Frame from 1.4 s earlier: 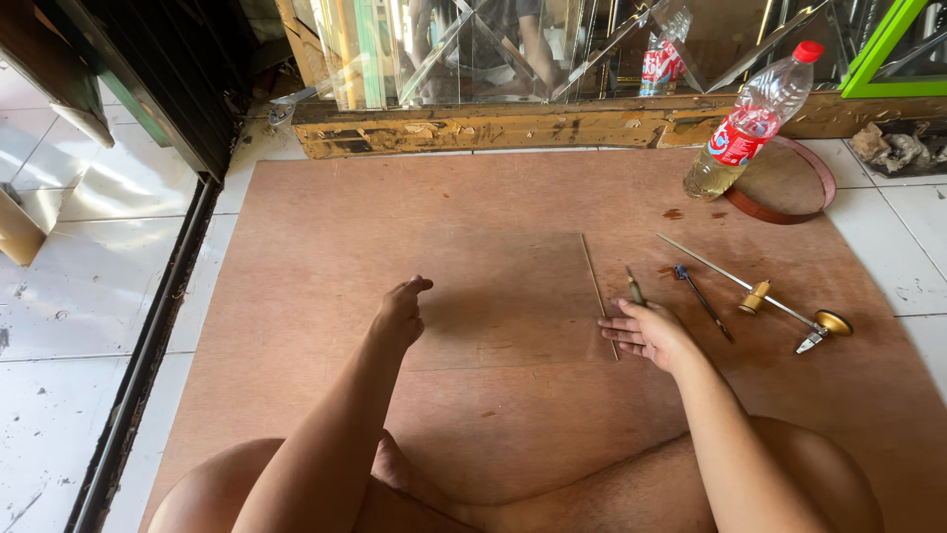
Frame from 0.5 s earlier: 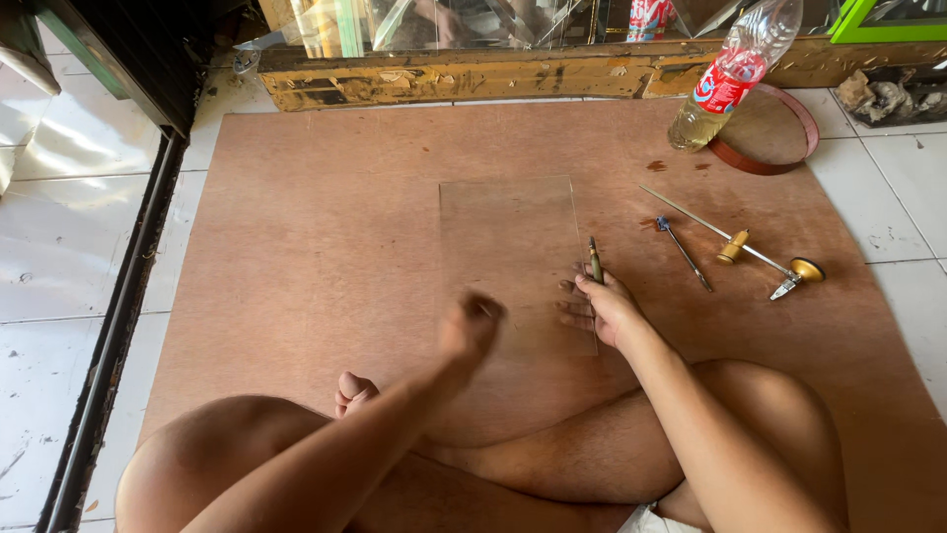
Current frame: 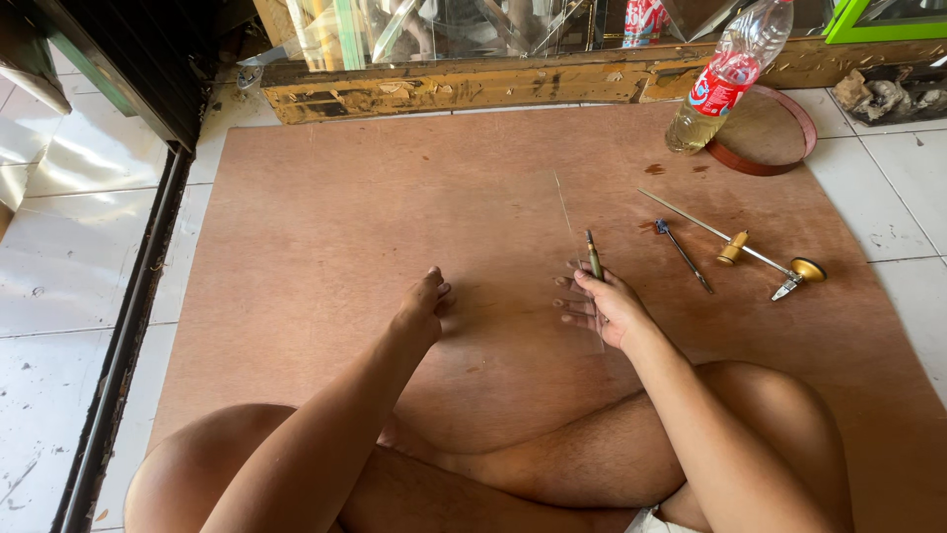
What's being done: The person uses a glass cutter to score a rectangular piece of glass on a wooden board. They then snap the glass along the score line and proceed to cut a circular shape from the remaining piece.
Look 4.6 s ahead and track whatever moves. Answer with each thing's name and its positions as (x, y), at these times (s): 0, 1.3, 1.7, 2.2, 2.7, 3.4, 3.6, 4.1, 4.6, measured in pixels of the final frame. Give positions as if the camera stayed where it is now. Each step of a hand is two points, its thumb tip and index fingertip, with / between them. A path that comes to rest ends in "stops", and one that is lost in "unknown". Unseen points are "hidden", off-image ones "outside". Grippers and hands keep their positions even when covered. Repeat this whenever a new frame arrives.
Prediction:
clear rectangular glass pane: (511, 266) (500, 252) (492, 259) (491, 262) (491, 262) (491, 262) (495, 262) (501, 263) (494, 228)
pen-style glass cutter: (595, 259) (573, 246) (565, 294) (539, 324) (533, 323) (578, 316) (610, 249) (588, 252) (581, 218)
left hand: (433, 270)/(439, 279) (440, 242)/(432, 255) (459, 268)/(426, 240) (467, 318)/(455, 272) (467, 319)/(455, 274) (461, 300)/(436, 269) (458, 285)/(431, 274) (436, 257)/(427, 276) (422, 241)/(429, 242)
right hand: (575, 270)/(574, 263) (560, 257)/(562, 252) (553, 303)/(559, 295) (541, 327)/(537, 326) (539, 322)/(534, 323) (587, 329)/(589, 320) (597, 263)/(596, 260) (575, 255)/(578, 261) (564, 233)/(561, 224)

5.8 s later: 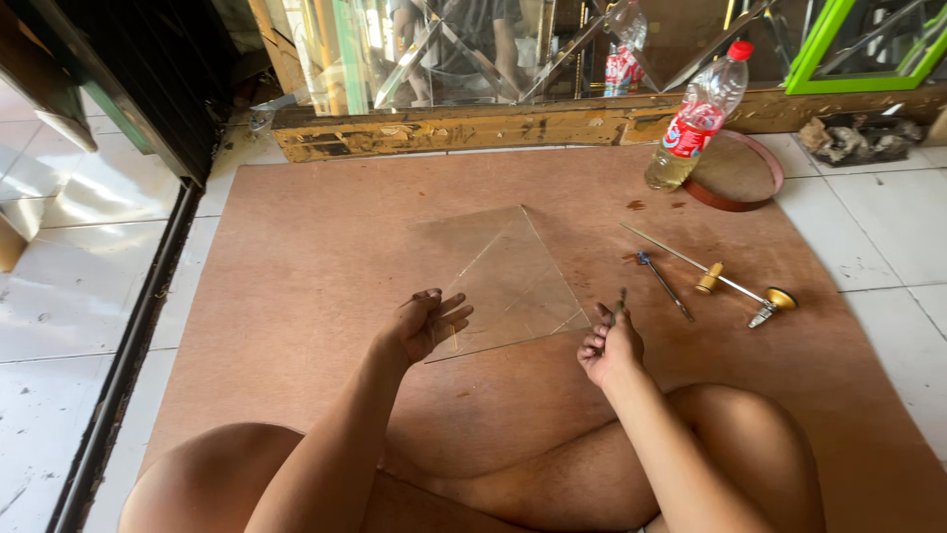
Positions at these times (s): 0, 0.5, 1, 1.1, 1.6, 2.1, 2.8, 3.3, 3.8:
pen-style glass cutter: (620, 306) (568, 332) (565, 323) (566, 322) (583, 314) (575, 315) (570, 314) (577, 308) (586, 307)
right hand: (625, 309)/(596, 306) (591, 316)/(573, 333) (586, 313)/(572, 329) (589, 313)/(574, 329) (604, 304)/(587, 319) (586, 296)/(573, 317) (582, 297)/(570, 315) (593, 292)/(577, 306) (605, 294)/(584, 304)

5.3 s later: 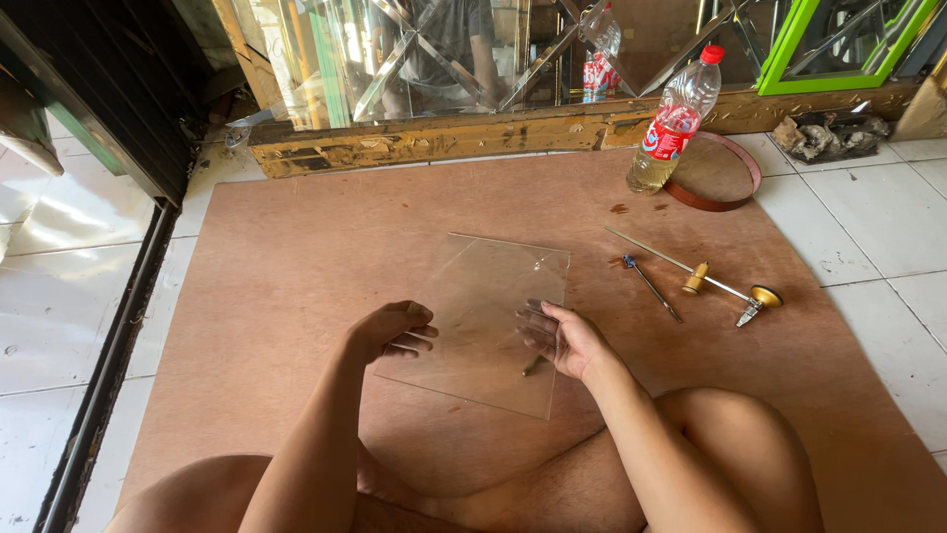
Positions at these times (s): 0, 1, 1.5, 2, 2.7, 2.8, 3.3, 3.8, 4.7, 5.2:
clear rectangular glass pane: (481, 323) (486, 280) stops
pen-style glass cutter: (536, 363) (536, 363) (507, 365) (529, 333) (529, 330) (527, 329) (520, 330) (535, 327) stops
left hand: (433, 314)/(428, 318) (410, 303)/(425, 311) (404, 298)/(418, 306) stops
right hand: (539, 301)/(529, 304) (544, 346)/(532, 324) (516, 351)/(510, 348) (533, 314)/(532, 322) (548, 311)/(534, 322) (551, 311)/(535, 322) (541, 311)/(528, 322) (557, 310)/(542, 321) stops

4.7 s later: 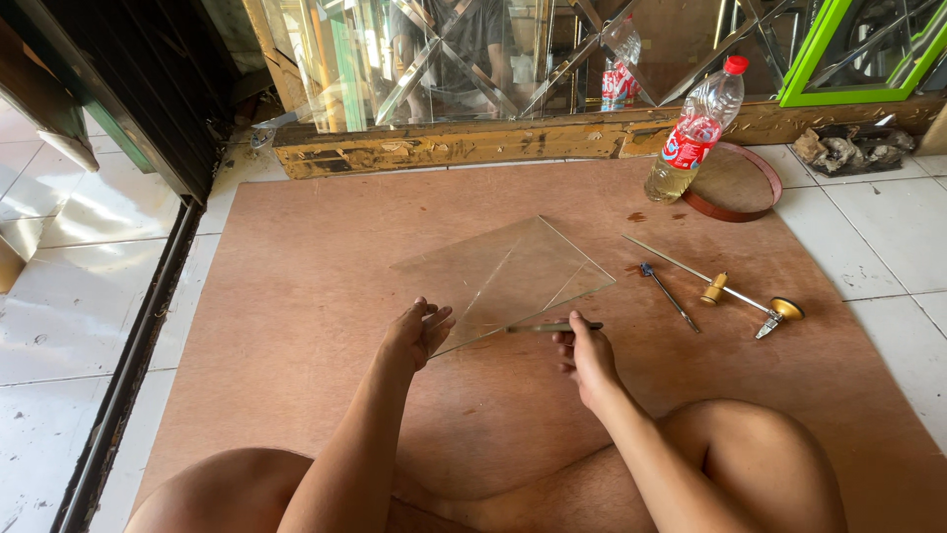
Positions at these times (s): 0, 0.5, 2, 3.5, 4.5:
clear rectangular glass pane: (497, 283) (497, 282) (478, 269) stops
pen-style glass cutter: (555, 327) (552, 331) (534, 311) (513, 311) (535, 308)
left hand: (419, 298)/(433, 307) (420, 299)/(433, 308) (416, 287)/(406, 286) (438, 293)/(444, 296) (435, 294)/(440, 297)
right hand: (573, 312)/(557, 324) (569, 314)/(553, 326) (554, 306)/(535, 301) (535, 301)/(519, 306) (561, 303)/(544, 304)

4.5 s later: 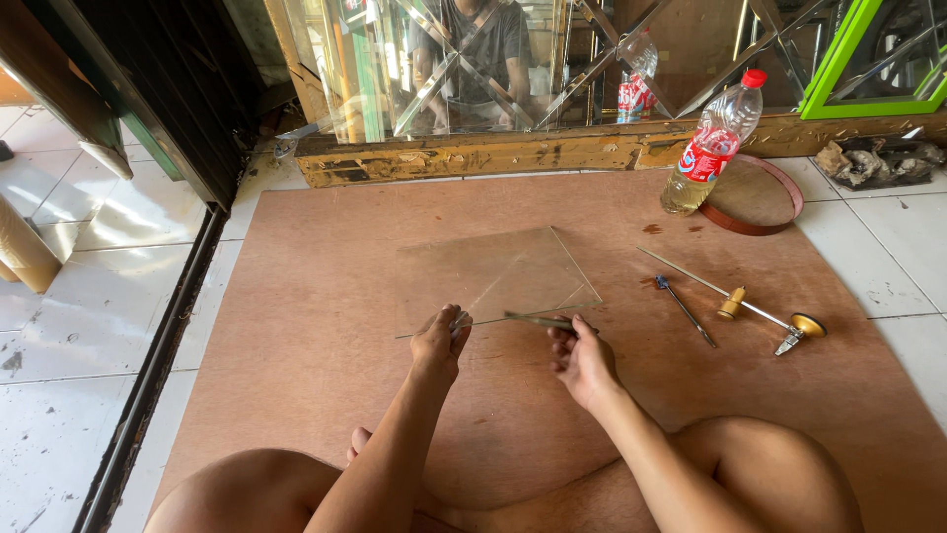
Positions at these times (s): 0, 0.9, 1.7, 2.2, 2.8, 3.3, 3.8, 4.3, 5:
clear rectangular glass pane: (493, 281) (482, 288) (485, 289) (486, 289) (486, 287) (487, 286) (483, 286) (462, 285) (508, 293)
pen-style glass cutter: (549, 321) (542, 342) (533, 343) (524, 341) (523, 341) (523, 338) (557, 326) (566, 331) (575, 313)
left hand: (448, 305)/(453, 308) (450, 321)/(449, 319) (460, 324)/(456, 321) (460, 323)/(458, 320) (457, 321)/(457, 320) (434, 314)/(456, 321) (446, 309)/(451, 317) (453, 314)/(428, 312) (455, 312)/(452, 297)
right hand: (575, 317)/(558, 318) (567, 338)/(554, 341) (565, 342)/(547, 346) (556, 341)/(537, 346) (556, 340)/(536, 343) (552, 336)/(533, 340) (590, 333)/(570, 330) (597, 331)/(576, 330) (646, 303)/(577, 301)

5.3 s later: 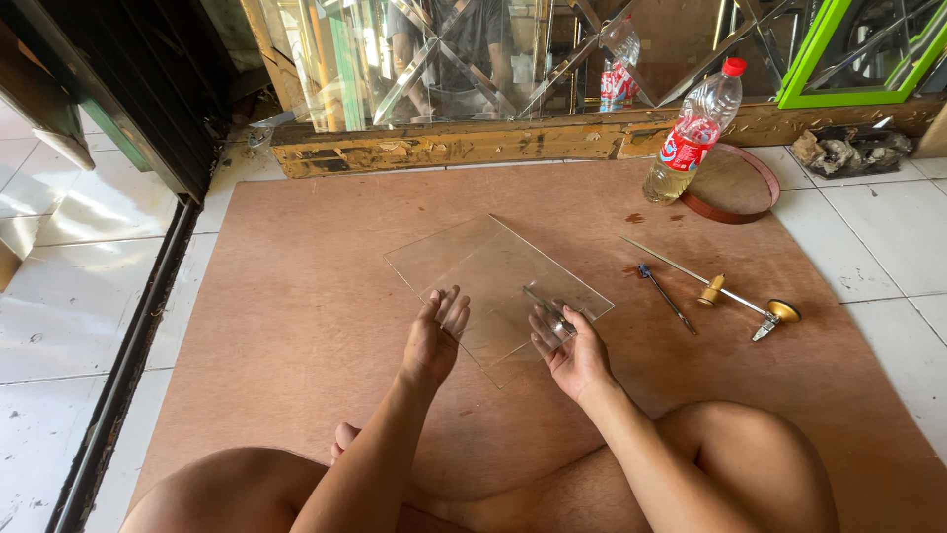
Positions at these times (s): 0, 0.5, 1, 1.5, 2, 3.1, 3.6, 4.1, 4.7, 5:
pen-style glass cutter: (549, 306) (597, 321) (570, 330) (514, 328) (510, 324) (511, 327) (500, 332) (522, 326) (543, 318) (536, 318)
left hand: (438, 296)/(442, 289) (416, 303)/(429, 294) stops
right hand: (565, 307)/(555, 301) (579, 317)/(597, 310) (599, 313)/(581, 319) (549, 311)/(530, 324) (539, 310)/(524, 323) (542, 315)/(526, 328) (532, 319)/(516, 334) (557, 315)/(541, 329) (579, 312)/(564, 322) (576, 313)/(559, 322)

